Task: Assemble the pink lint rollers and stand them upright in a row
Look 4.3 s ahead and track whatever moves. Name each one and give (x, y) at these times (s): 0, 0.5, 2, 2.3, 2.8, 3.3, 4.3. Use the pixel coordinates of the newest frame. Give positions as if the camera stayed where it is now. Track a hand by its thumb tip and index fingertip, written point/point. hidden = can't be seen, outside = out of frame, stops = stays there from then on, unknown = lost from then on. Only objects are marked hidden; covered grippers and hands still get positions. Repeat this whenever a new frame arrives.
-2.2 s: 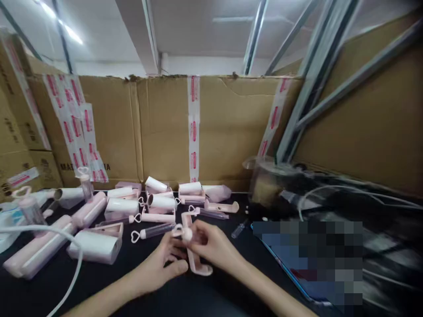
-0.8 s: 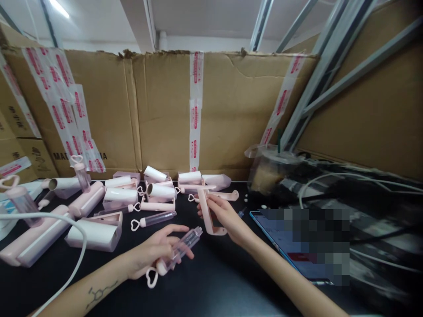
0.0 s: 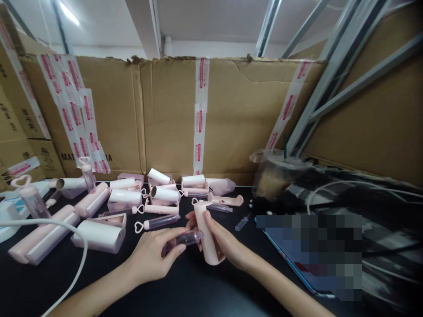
clear handle with pink heart loop: (180, 241) (182, 248) (183, 250) (182, 252) (171, 257) (156, 271) (155, 270)
pink roller frame: (207, 234) (202, 224) (203, 232) (202, 233) (203, 239) (187, 255) (188, 262)
white lint roll: (219, 184) (219, 184) (219, 184) (220, 182) (216, 175) (207, 218) (182, 218)
translucent roller cover: (223, 188) (223, 188) (223, 188) (221, 188) (219, 182) (206, 229) (201, 236)
left hand: (184, 247)/(189, 231) (189, 249)/(192, 251) (192, 252)/(185, 247) (193, 253)/(185, 247) (188, 245)/(183, 257) (170, 258)/(165, 257) (176, 228)/(169, 207)
right hand: (204, 211)/(188, 217) (200, 226)/(187, 229) (220, 184)/(218, 179) (221, 184)/(220, 179) (220, 188)/(218, 171) (212, 232)/(202, 206) (193, 211)/(187, 211)

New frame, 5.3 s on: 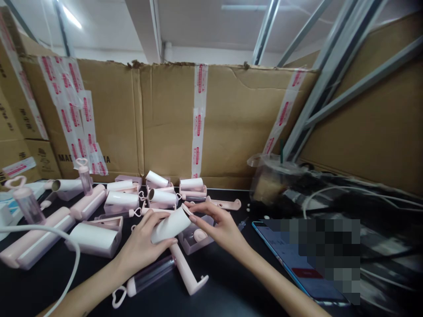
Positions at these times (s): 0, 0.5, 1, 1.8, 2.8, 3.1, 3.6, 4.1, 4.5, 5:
clear handle with pink heart loop: (151, 275) (151, 275) (151, 275) (151, 275) (138, 273) (180, 273) (176, 280) (175, 286) (186, 290) (191, 290)
pink roller frame: (184, 269) (184, 269) (184, 269) (184, 269) (173, 252) (187, 235) (175, 244) (177, 255) (185, 257) (187, 258)
white lint roll: (171, 225) (169, 223) (166, 219) (161, 214) (211, 225) (191, 213) (175, 227) (175, 233) (178, 234) (179, 235)
pink round end cap: (187, 210) (182, 207) (150, 202) (141, 222) hidden hidden hidden hidden hidden hidden
pink round end cap: (200, 235) (200, 235) (198, 232) (183, 206) hidden hidden hidden (196, 233) (200, 232) (200, 232)
left hand: (170, 237)/(171, 216) (168, 234)/(167, 215) (164, 222)/(153, 192) (162, 221)/(153, 206) (174, 246)/(165, 210) (166, 218)/(162, 207) (164, 218)/(167, 220) (165, 221)/(174, 227) (169, 226)/(182, 229) (169, 226)/(184, 232)
right hand: (193, 218)/(190, 212) (195, 220)/(189, 207) (198, 234)/(201, 224) (182, 226)/(185, 196) (217, 209)/(217, 213) (206, 209)/(202, 202) (187, 235)/(182, 212) (195, 225)/(197, 243) (196, 225)/(196, 232) (197, 224)/(198, 232)

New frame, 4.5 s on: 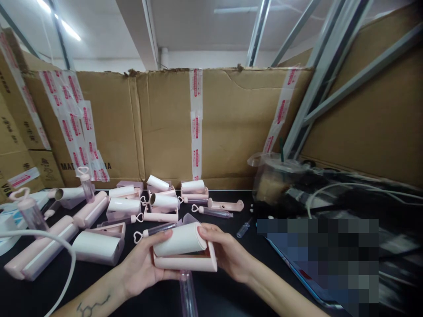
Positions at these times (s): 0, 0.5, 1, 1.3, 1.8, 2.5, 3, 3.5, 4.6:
clear handle with pink heart loop: (188, 298) (194, 297) (188, 294) (184, 289) (184, 294) (203, 193) (196, 212) (194, 223) (225, 174)
pink roller frame: (186, 263) (189, 264) (184, 261) (180, 252) (179, 255) (198, 218) (192, 239) (190, 245) (219, 187)
white lint roll: (180, 240) (181, 240) (178, 241) (175, 233) (176, 238) (197, 233) (192, 254) (189, 258) (219, 193)
translucent roller cover: (190, 219) (190, 219) (190, 219) (190, 219) (190, 219) (190, 219) (192, 262) (189, 263) (219, 197)
left hand: (171, 231)/(184, 234) (171, 231)/(186, 236) (170, 233)/(177, 232) (167, 226)/(171, 221) (171, 233)/(174, 228) (178, 249)/(176, 224) (179, 265)/(173, 223) (179, 262)/(171, 223) (176, 262)/(180, 235)
right hand: (197, 229)/(197, 237) (197, 228)/(199, 237) (200, 230)/(211, 246) (215, 233)/(200, 204) (206, 259)/(187, 217) (203, 216)/(202, 220) (197, 239)/(190, 236) (200, 277)/(188, 240) (228, 187)/(226, 174)

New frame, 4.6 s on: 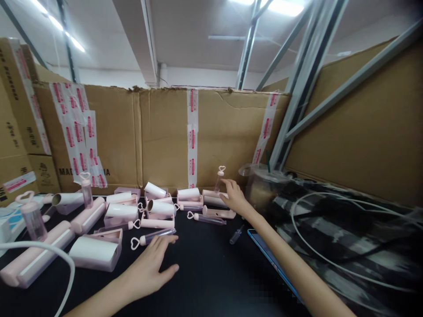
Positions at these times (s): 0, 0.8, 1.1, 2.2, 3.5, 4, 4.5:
clear handle with pink heart loop: (210, 219) (193, 271) (173, 273) (171, 243) (177, 281) (174, 283) (156, 287)
pink roller frame: (219, 213) (190, 250) (196, 247) (197, 237) (194, 260) (189, 264) (182, 274)
left hand: (172, 266)/(177, 240) (184, 282)/(187, 253) (156, 275)/(170, 264) (170, 250)/(172, 236) (181, 290)/(178, 279) (178, 294)/(171, 278) (158, 291)/(156, 282)
right hand: (222, 195)/(220, 183) (204, 268)/(194, 256) (198, 258)/(188, 243) (194, 229)/(185, 219) (193, 216)/(193, 221) (188, 197)/(187, 193) (199, 194)/(198, 194)

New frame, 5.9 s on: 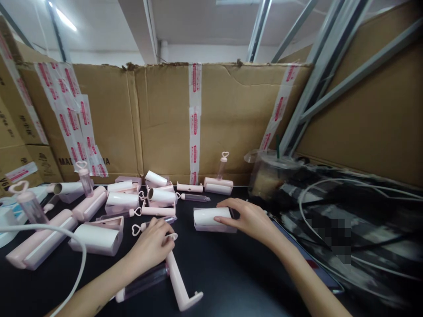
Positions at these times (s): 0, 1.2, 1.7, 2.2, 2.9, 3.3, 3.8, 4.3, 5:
clear handle with pink heart loop: (143, 285) (143, 285) (143, 285) (143, 285) (143, 285) (143, 285) (148, 279) (151, 270) (168, 276)
pink roller frame: (176, 279) (178, 273) (178, 273) (178, 273) (178, 273) (178, 273) (175, 265) (175, 242) (175, 243)
white lint roll: (211, 217) (177, 217) (176, 221) (173, 215) (161, 207) (159, 204) (200, 205) (194, 222) (178, 229)
translucent roller cover: (215, 226) (214, 212) stops
pink round end cap: hidden (197, 205) (193, 209) (170, 208) (139, 207) (138, 203) (182, 193) (172, 215) hidden
pink round end cap: hidden (221, 225) hidden hidden (183, 208) (181, 205) hidden hidden (199, 233)
left hand: (172, 235)/(174, 236) (174, 230)/(173, 208) (175, 233)/(173, 210) (170, 218)/(155, 191) (164, 210)/(145, 198) (164, 207)/(147, 199) (179, 247)/(180, 229) (167, 214)/(165, 199) (167, 213)/(170, 211)
right hand: (218, 216)/(219, 208) (204, 199)/(205, 213) (198, 207)/(188, 201) unknown

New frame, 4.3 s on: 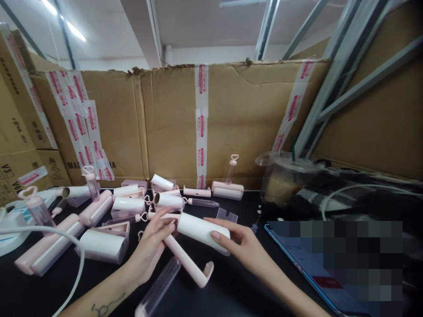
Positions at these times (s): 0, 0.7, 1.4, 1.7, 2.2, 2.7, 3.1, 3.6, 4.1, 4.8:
clear handle with pink heart loop: (159, 288) (177, 296) (187, 295) (191, 299) (187, 309) (178, 305) (183, 301) (260, 180) (230, 199) (230, 217)
pink roller frame: (184, 258) (185, 260) (191, 262) (194, 264) (192, 268) (187, 267) (187, 260) (237, 210) (206, 222) (206, 247)
white lint roll: (204, 232) (187, 240) (187, 242) (188, 242) (186, 245) (185, 248) (183, 240) (237, 221) (195, 228) (210, 256)
translucent roller cover: (227, 218) (227, 218) (227, 218) (227, 218) (227, 218) (227, 218) (227, 218) (227, 218) (198, 253) (209, 272)
pink round end cap: hidden (210, 246) (210, 244) (210, 243) (209, 247) (208, 255) hidden hidden hidden hidden
left hand: (175, 223)/(172, 206) (175, 222)/(177, 219) (181, 226)/(178, 229) (181, 227)/(181, 229) (180, 227)/(180, 227) (181, 229)/(178, 230) (178, 225)/(182, 225) (187, 239)/(192, 231) (197, 267)/(182, 228) (192, 280)/(189, 237)
right hand: (211, 231)/(204, 221) (207, 241)/(199, 226) (206, 232)/(209, 248) (206, 229)/(212, 243) (206, 232)/(214, 252) (206, 293)/(195, 233) (204, 271)/(193, 240) (237, 202)/(231, 200) (211, 210)/(204, 208) (217, 239)/(207, 232)

